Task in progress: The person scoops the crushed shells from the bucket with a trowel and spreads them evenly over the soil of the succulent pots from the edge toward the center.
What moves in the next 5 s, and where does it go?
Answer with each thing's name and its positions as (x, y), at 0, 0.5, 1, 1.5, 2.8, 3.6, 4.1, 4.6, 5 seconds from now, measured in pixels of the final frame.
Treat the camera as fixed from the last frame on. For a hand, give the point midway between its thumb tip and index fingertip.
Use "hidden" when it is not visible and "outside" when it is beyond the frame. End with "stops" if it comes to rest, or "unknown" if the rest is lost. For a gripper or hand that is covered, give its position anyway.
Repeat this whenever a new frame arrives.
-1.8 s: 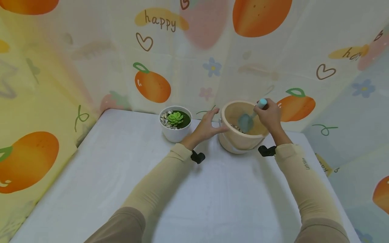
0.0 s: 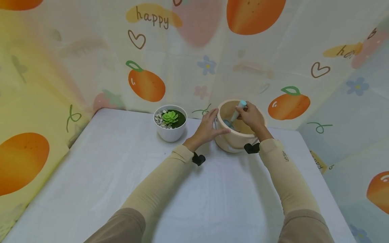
light blue trowel: (235, 116) (236, 117) (241, 118) (243, 116) (251, 114) (251, 112) (251, 110) (251, 107) (245, 106)
right hand: (233, 108) (235, 107) (243, 105) (250, 103) (267, 102) (268, 101) (268, 100) (267, 98) (262, 97)

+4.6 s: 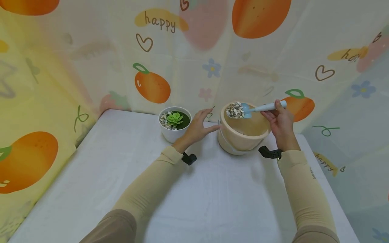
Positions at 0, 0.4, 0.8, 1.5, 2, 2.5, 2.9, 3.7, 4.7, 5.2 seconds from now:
light blue trowel: (255, 109) (250, 108) (241, 107) (226, 106) (218, 106) (208, 106) (202, 105) (193, 110) stops
left hand: (212, 117) (207, 116) (199, 113) (186, 111) (178, 111) (170, 111) (166, 111) (165, 119) stops
right hand: (271, 100) (266, 99) (258, 98) (241, 97) (231, 97) (221, 97) (214, 97) (205, 101) (203, 103) (203, 104)

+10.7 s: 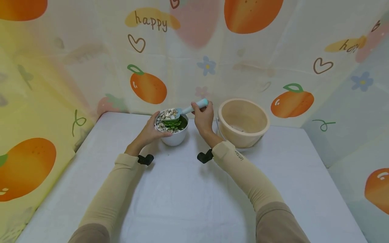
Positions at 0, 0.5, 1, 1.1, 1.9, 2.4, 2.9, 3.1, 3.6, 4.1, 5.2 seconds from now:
right hand: (192, 103) (190, 101) (189, 100) (189, 100) (189, 100) (187, 101) (186, 101) (184, 101) stops

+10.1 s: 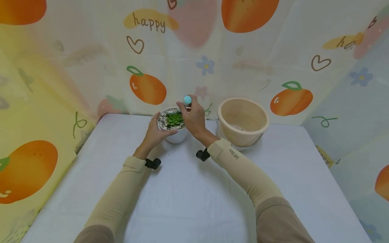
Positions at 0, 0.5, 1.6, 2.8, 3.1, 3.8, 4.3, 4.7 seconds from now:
light blue trowel: (180, 108) (179, 108) (181, 107) (183, 107) (185, 106) (185, 106) (191, 103) (196, 104)
right hand: (177, 101) (176, 101) (178, 99) (181, 98) (183, 96) (183, 97) (192, 93) (199, 94)

